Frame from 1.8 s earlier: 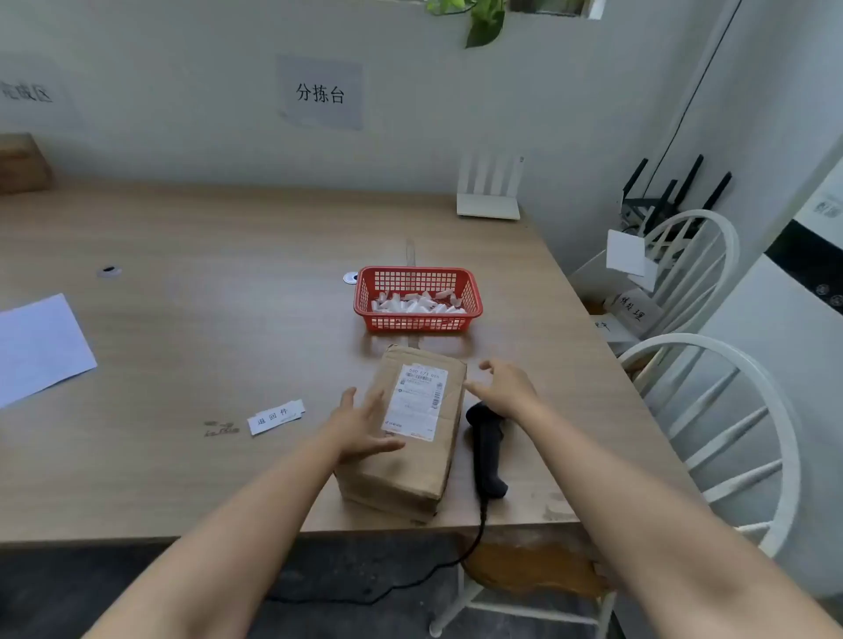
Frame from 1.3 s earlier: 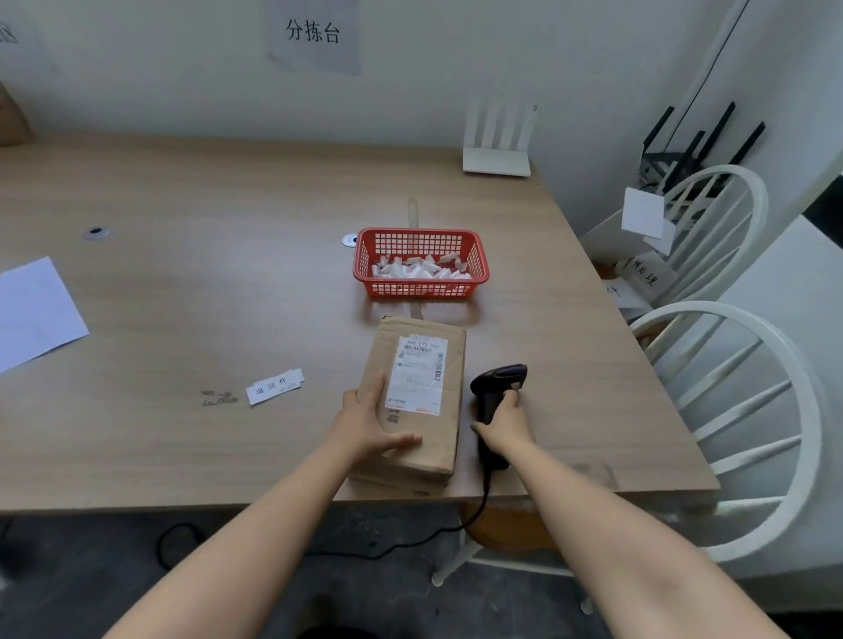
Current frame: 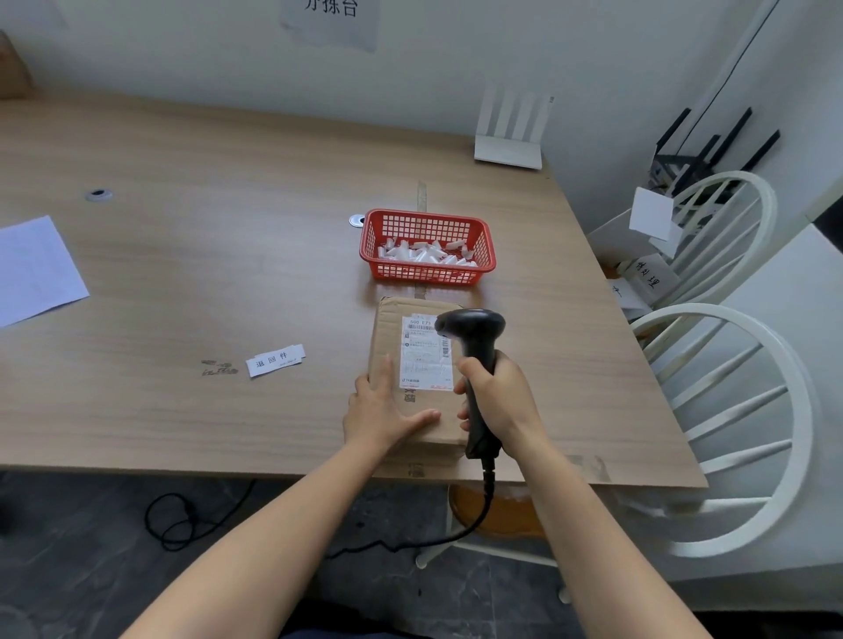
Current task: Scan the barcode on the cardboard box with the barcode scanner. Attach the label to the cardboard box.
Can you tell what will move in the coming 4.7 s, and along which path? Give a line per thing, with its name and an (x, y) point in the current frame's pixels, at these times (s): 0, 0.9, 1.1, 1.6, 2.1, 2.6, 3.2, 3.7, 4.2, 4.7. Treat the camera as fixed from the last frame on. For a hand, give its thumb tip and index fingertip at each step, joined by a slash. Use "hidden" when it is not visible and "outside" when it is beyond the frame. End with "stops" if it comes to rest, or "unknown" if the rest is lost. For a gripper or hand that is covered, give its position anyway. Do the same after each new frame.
black barcode scanner: (478, 369) (478, 374) (479, 375) (479, 375) (478, 372) (479, 374) (485, 368) (516, 389) (511, 392) (502, 390)
left hand: (438, 410)/(389, 355) (433, 422)/(375, 364) (434, 422)/(375, 365) (433, 423)/(375, 366) (432, 421)/(374, 365) (434, 423)/(374, 367) (433, 418)/(373, 363) (432, 406)/(372, 358) (396, 372)/(367, 346) (261, 370)/(254, 356)
right hand: (458, 360)/(459, 367) (456, 365)/(458, 370) (458, 364)/(458, 370) (457, 365)/(456, 373) (455, 361)/(456, 372) (460, 363)/(459, 376) (465, 358)/(464, 369) (496, 394)/(530, 384) (504, 389)/(538, 392) (288, 350)/(292, 344)

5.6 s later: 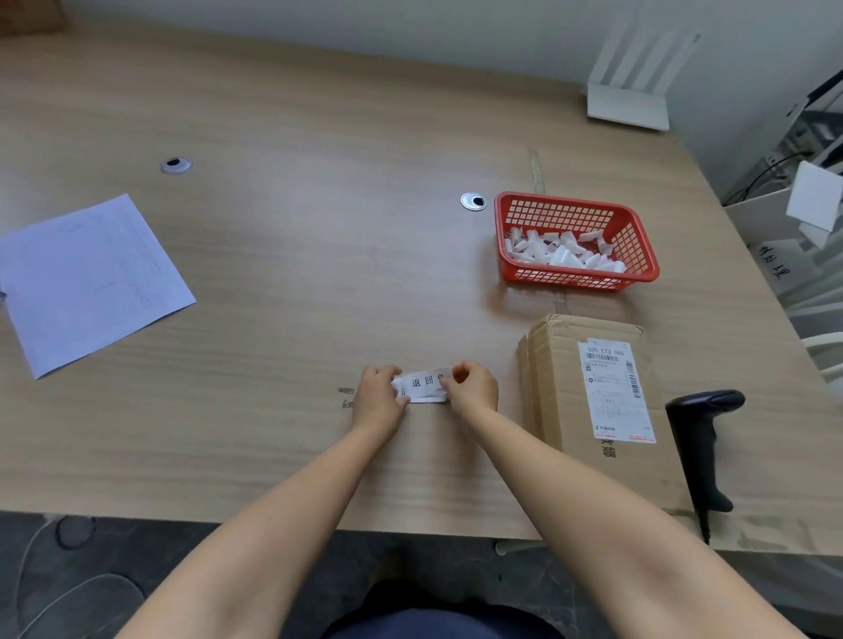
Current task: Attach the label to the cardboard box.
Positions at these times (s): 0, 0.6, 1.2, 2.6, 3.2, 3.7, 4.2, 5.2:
white label with printed characters: (423, 383) (461, 321) (535, 280) (543, 289) (542, 291) hidden hidden hidden
left hand: (404, 395)/(399, 372) (429, 326)/(433, 326) (518, 284)/(524, 295) (538, 272)/(553, 286) (539, 286)/(556, 296) (539, 291)/(549, 292) (551, 287)/(563, 291) (618, 268)/(630, 277)
right hand: (445, 379)/(449, 378) (482, 317)/(481, 323) (520, 294)/(520, 282) (535, 289)/(542, 266) (551, 280)/(549, 275) (547, 282)/(540, 283) (552, 283)/(548, 279) (633, 262)/(632, 269)

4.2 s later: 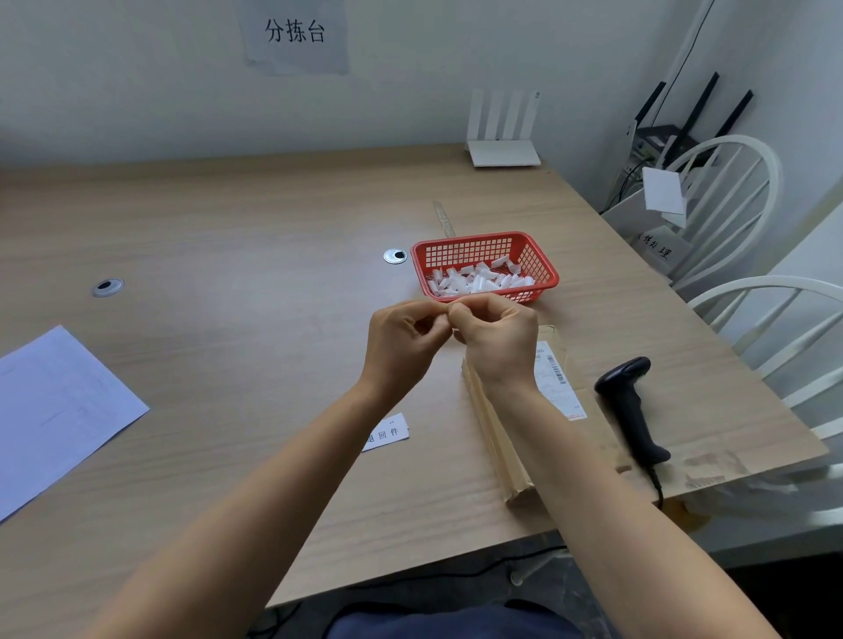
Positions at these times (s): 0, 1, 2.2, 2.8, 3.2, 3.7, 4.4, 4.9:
white label with printed characters: hidden hidden (589, 235) (549, 261) (540, 266) (526, 297) (513, 326) (517, 325)
left hand: (449, 311)/(460, 312) (498, 284)/(508, 289) (493, 245)/(495, 249) (532, 261)/(536, 268) (528, 275)/(530, 274) (519, 300)/(515, 296) (495, 321)/(475, 317) (497, 343)/(478, 324)
right hand: (449, 308)/(445, 305) (504, 277)/(507, 282) (611, 234)/(612, 234) (565, 257)/(567, 260) (533, 283)/(535, 279) (539, 285)/(543, 286) (526, 320)/(536, 319) (548, 342)/(551, 327)

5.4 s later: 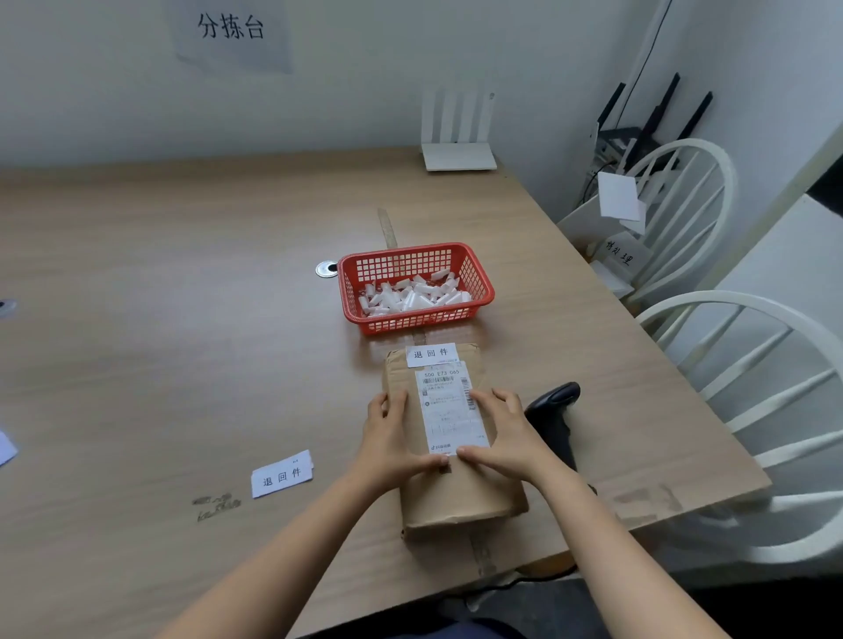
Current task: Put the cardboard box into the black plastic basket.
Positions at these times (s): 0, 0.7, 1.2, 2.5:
cardboard box: (450, 435) (552, 448) outside outside
white label with printed characters: (432, 353) (579, 346) outside outside
left hand: (450, 459)/(408, 389) (547, 490)/(524, 367) outside outside
right hand: (455, 448)/(470, 387) (551, 481)/(607, 410) outside outside

